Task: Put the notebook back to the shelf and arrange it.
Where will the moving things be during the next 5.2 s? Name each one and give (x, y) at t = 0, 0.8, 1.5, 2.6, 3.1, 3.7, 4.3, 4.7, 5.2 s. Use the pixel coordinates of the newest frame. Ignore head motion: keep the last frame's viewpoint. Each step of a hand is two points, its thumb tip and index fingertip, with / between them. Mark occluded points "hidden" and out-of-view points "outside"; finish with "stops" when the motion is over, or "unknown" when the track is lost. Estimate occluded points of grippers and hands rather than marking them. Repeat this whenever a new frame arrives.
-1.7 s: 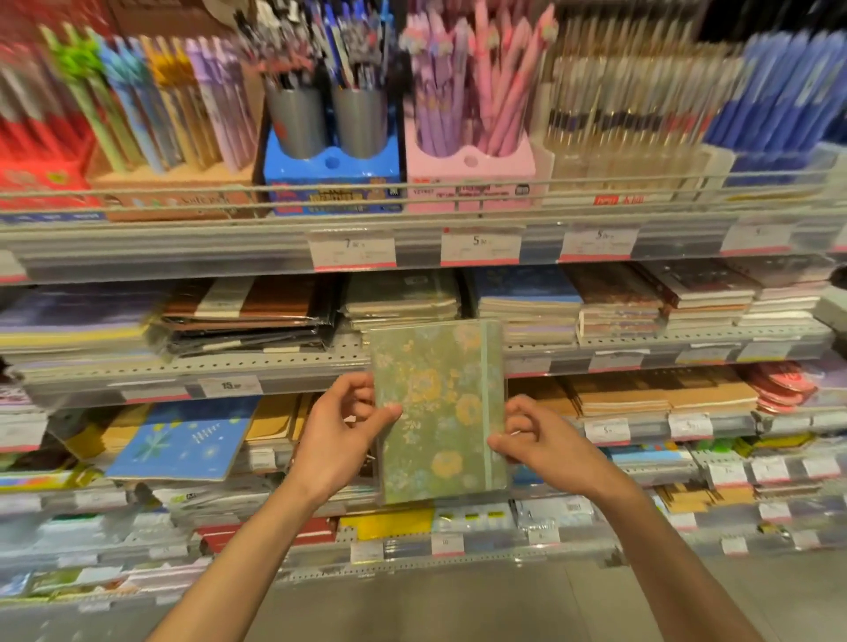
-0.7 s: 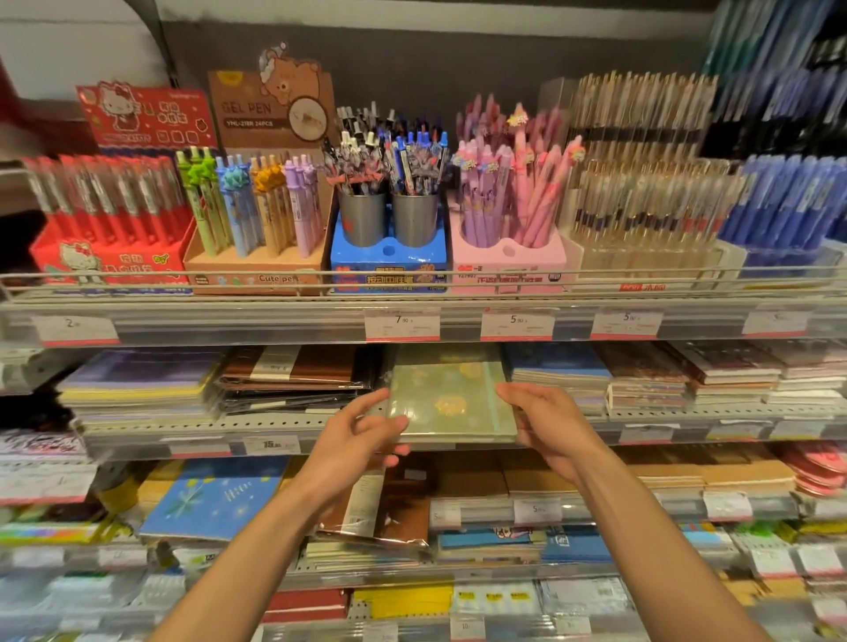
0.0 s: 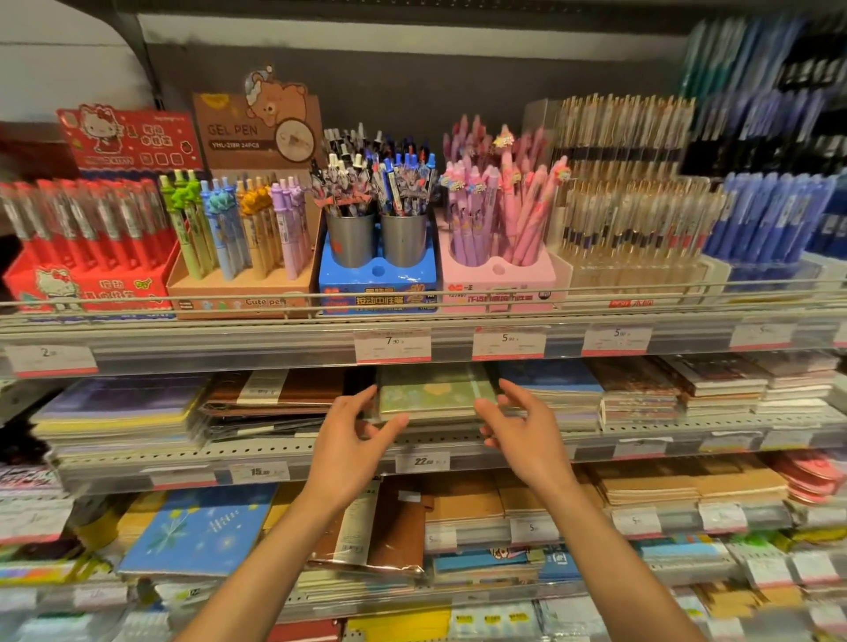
brown leather notebook with paper band: (375, 527) (375, 527) (375, 527) (351, 514) (374, 525) (336, 631) (242, 533) (234, 461) (239, 424)
left hand: (405, 417)/(374, 380) (404, 394)/(386, 379) (361, 452)/(356, 432) (326, 511)/(321, 497) (336, 521)/(326, 509) (306, 631)/(296, 626) (207, 510)/(198, 501) (180, 442)/(187, 426) (190, 436)/(189, 411)
right hand: (479, 399)/(502, 374) (455, 389)/(488, 370) (478, 443)/(495, 412) (425, 507)/(418, 515) (415, 511)/(427, 511) (403, 640)/(408, 619) (334, 530)/(360, 490) (326, 445)/(335, 425) (316, 461)/(349, 431)

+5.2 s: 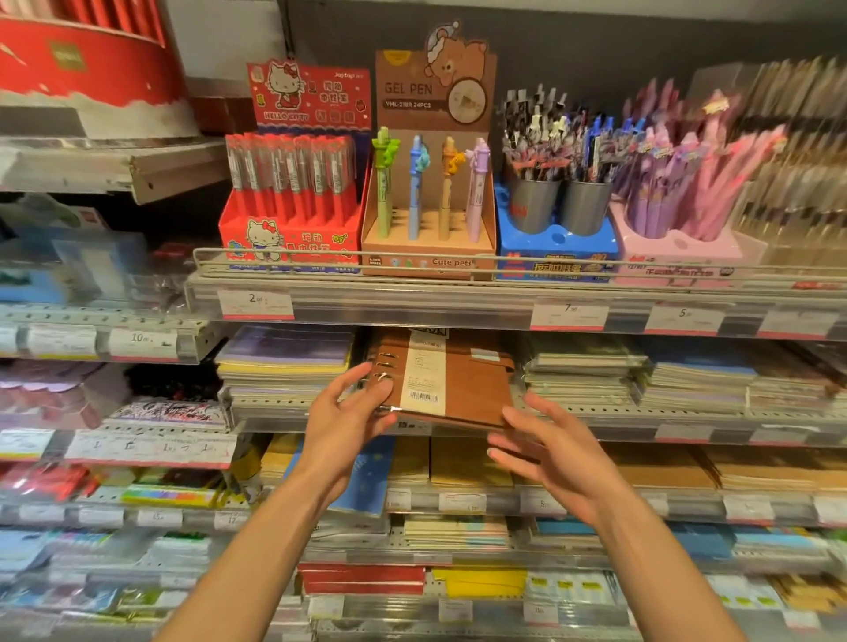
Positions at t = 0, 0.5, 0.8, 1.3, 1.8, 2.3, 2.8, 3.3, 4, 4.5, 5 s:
brown leather notebook with paper band: (441, 376) (445, 360) (439, 350) stops
blue fireworks-pattern notebook: (363, 477) (363, 477) (363, 477) (363, 477) (363, 477) (363, 477) (322, 470) (333, 478) (333, 510) (318, 554) (294, 482)
left hand: (386, 384)/(373, 362) (408, 388)/(380, 344) (404, 359)/(378, 331) (406, 351)/(383, 331) (377, 382)/(369, 357) (311, 468)/(312, 455) (272, 467)/(276, 455) (287, 461)/(293, 441) (290, 495)/(286, 496) (255, 568)/(248, 568) (220, 499)/(218, 498)
right hand: (505, 417)/(517, 392) (482, 399)/(511, 363) (475, 368)/(494, 341) (476, 363)/(496, 339) (487, 423)/(494, 394) (436, 478)/(435, 467) (367, 475)/(364, 466) (368, 463)/(382, 463) (368, 516)/(378, 514) (357, 582)/(370, 574) (337, 507)/(349, 491)

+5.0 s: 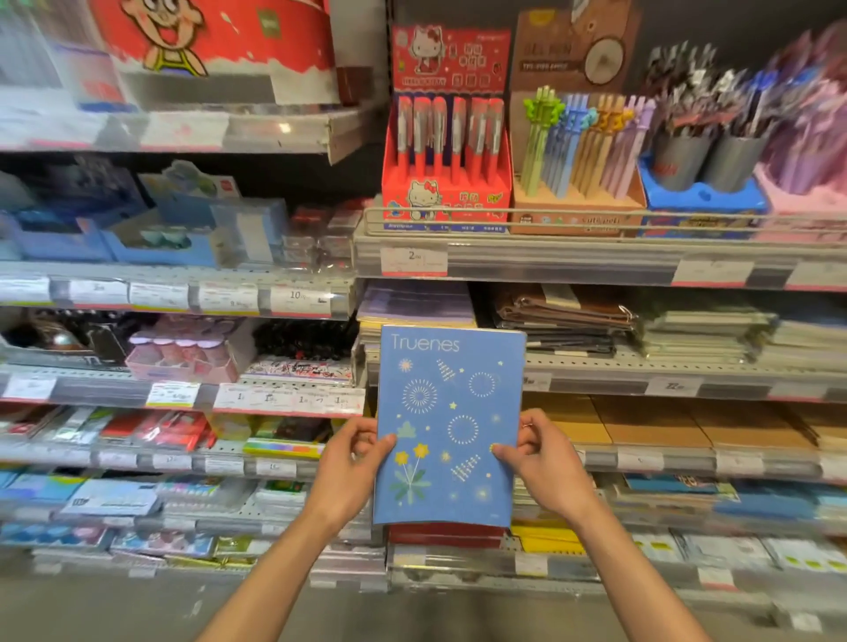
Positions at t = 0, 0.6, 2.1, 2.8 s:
blue fireworks-pattern notebook: (447, 425) (427, 364) (414, 300) (413, 297)
left hand: (392, 436)/(387, 436) (375, 361)/(372, 348) (375, 357)/(382, 321) (409, 349)/(388, 305)
right hand: (493, 446)/(503, 433) (478, 367)/(482, 361) (451, 326)/(465, 309) (436, 336)/(459, 303)

